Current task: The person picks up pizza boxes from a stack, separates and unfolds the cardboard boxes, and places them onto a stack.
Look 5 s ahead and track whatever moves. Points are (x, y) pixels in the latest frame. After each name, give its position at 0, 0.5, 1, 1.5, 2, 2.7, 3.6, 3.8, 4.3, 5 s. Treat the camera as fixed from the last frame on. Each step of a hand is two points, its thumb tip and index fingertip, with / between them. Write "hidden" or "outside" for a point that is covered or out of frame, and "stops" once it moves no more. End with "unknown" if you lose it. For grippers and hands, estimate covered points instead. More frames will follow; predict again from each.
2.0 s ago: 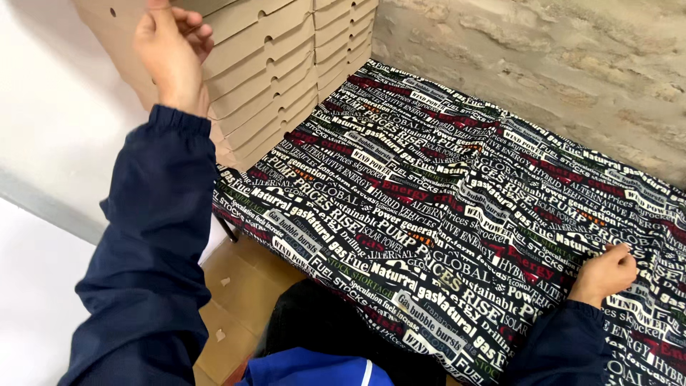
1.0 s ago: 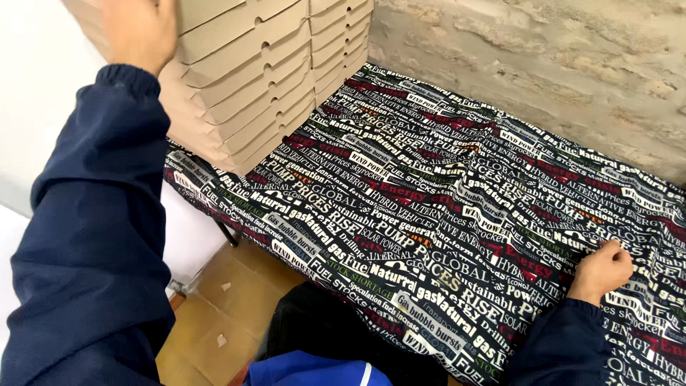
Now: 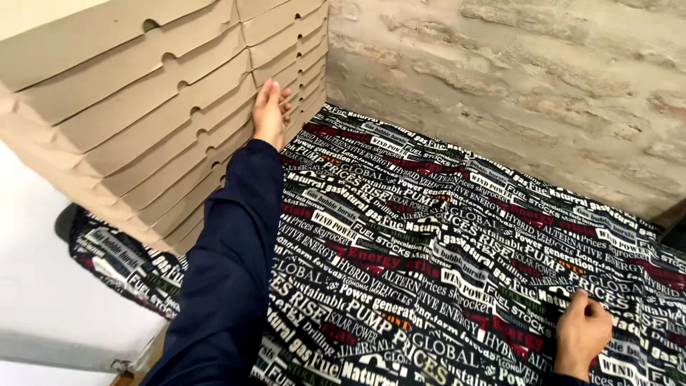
small stack of cardboard pizza boxes: (284, 30) (284, 30) (287, 49) (294, 54) (312, 62) (310, 43) (310, 26) (313, 30) (331, 41) (411, 162)
brown cardboard pizza box: hidden hidden hidden hidden hidden hidden outside outside outside (405, 123)
brown cardboard pizza box: hidden hidden hidden hidden hidden (308, 23) (308, 15) (311, 20) (331, 39) (408, 186)
left hand: (276, 85)/(271, 79) (291, 66)/(297, 70) (295, 64)/(310, 71) (316, 71)/(332, 81) (348, 84)/(360, 94) (283, 84)/(276, 85) (287, 74)/(278, 75) (297, 81)/(288, 82) (346, 102)/(335, 108) (483, 231)/(473, 233)
right hand: (583, 293)/(571, 315) (582, 292)/(572, 310) (581, 294)/(570, 303) (580, 293)/(569, 301) (580, 294)/(569, 305) (578, 293)/(571, 308) (575, 292)/(568, 302) (574, 292)/(567, 302) (575, 291)/(568, 301) (574, 289)/(570, 297)

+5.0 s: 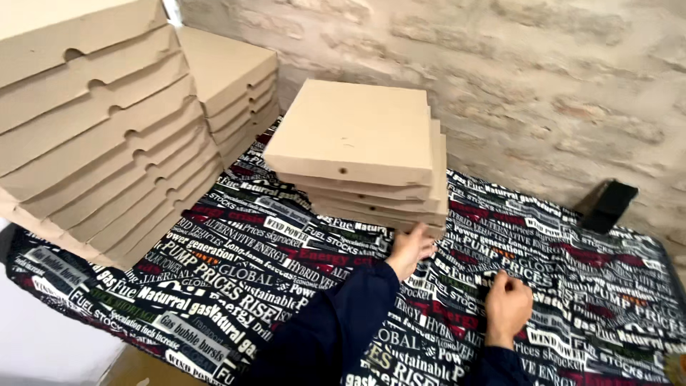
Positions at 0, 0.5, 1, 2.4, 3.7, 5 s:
small stack of cardboard pizza boxes: (359, 166) (369, 173) (378, 173) (510, 214) (501, 207) (501, 207)
brown cardboard pizza box: (352, 131) (367, 132) (379, 138) (519, 180) (521, 181) (494, 279)
brown cardboard pizza box: (359, 189) (366, 191) (375, 198) (510, 244) (506, 191) (506, 191)
left hand: (423, 224)/(417, 228) (301, 218)/(303, 212) (349, 154)/(354, 160) (430, 276)/(423, 243) (405, 307)/(411, 297) (390, 284)/(396, 260)
right hand: (505, 271)/(505, 279) (471, 258)/(477, 257) (446, 256)/(467, 237) (505, 266)/(537, 271) (516, 242)/(518, 213) (451, 367)/(467, 343)

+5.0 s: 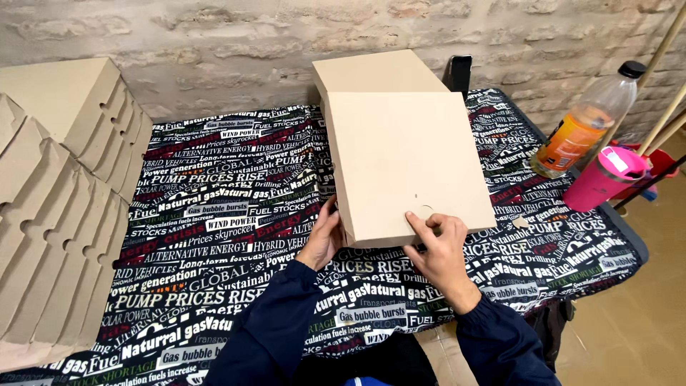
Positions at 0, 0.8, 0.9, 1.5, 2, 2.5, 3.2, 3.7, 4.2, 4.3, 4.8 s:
brown cardboard pizza box: (407, 166) (351, 208) (317, 217) (238, 262) (334, 262) (326, 241) (322, 242) (334, 249) (371, 269) (370, 266) (375, 280)
left hand: (339, 213)/(334, 195) (281, 263)/(275, 242) (239, 282)/(231, 259) (145, 356)/(138, 323) (226, 336)/(248, 291) (258, 303)/(235, 282) (262, 306)/(240, 289) (268, 310)/(271, 302) (369, 368)/(376, 350) (361, 362)/(374, 349) (272, 285)/(270, 265)
right hand: (408, 240)/(410, 216) (496, 221)/(522, 212) (520, 223)/(533, 215) (391, 322)/(359, 329) (440, 322)/(439, 296) (406, 295)/(421, 263) (397, 299)/(402, 276) (446, 300)/(453, 284) (413, 317)/(416, 308) (408, 318)/(413, 299) (419, 333)/(419, 315)

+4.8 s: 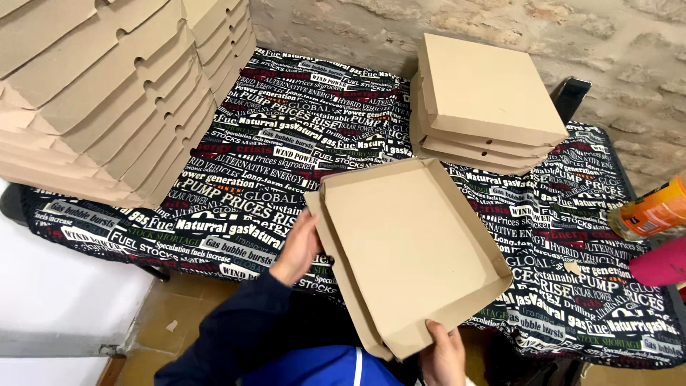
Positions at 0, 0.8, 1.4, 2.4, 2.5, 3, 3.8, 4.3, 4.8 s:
brown cardboard pizza box: (409, 255) (398, 257) (360, 205) (418, 204) (417, 205) (413, 223) (405, 189) (412, 214) (411, 233)
left hand: (320, 218)/(322, 202) (292, 217)/(303, 229) (295, 237)/(292, 220) (294, 233)/(291, 206) (287, 230)/(291, 206) (278, 227)/(294, 211) (317, 240)/(316, 223) (283, 223)/(282, 204) (287, 229)/(287, 214)
right hand: (429, 322)/(435, 307) (440, 319)/(452, 298) (484, 293)/(439, 252) (482, 252)/(500, 233) (482, 253)/(500, 233) (487, 256)/(501, 236) (431, 273)/(441, 258) (463, 277)/(456, 261) (471, 279)/(472, 258)

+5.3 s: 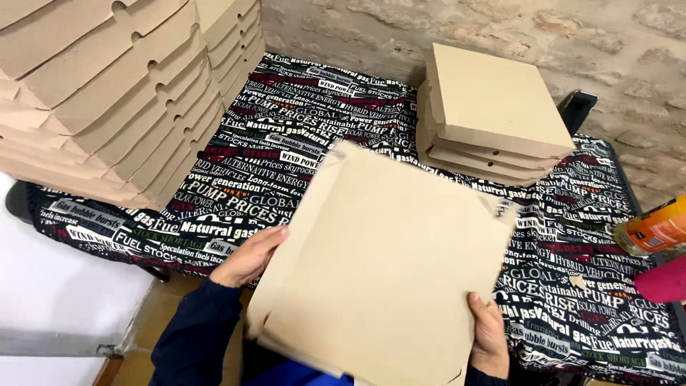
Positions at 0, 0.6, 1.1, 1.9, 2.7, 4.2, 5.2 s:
brown cardboard pizza box: (386, 263) (374, 226) (338, 225) (307, 144) (354, 93) (347, 97) (389, 91)
left hand: (288, 231)/(303, 234) (267, 214)/(277, 219) (274, 247)/(276, 236) (269, 180)/(271, 161) (317, 138)/(318, 142) (338, 170)/(331, 161) (376, 219)/(375, 199)
right hand: (472, 296)/(465, 279) (504, 296)/(452, 245) (419, 264)/(412, 261) (445, 268)/(433, 255) (436, 276)/(432, 270) (433, 274)/(429, 269) (466, 166)/(489, 146)

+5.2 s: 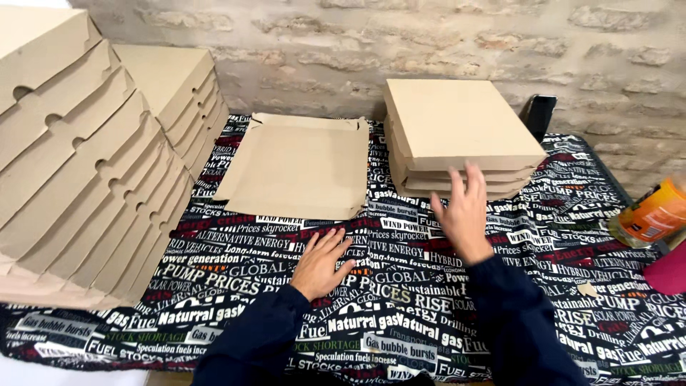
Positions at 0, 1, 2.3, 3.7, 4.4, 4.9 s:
brown cardboard pizza box: (461, 121) (433, 185) (272, 267) (398, 292) (392, 290) (393, 286)
left hand: (354, 263)/(351, 241) (342, 251)/(345, 235) (180, 301)/(182, 282) (306, 288)/(309, 278) (311, 346)/(306, 346) (308, 339)/(307, 335)
right hand: (433, 192)/(449, 169) (396, 251)/(400, 231) (619, 351)/(609, 338) (495, 369)/(496, 356) (481, 370)/(477, 351) (480, 370)/(474, 358)

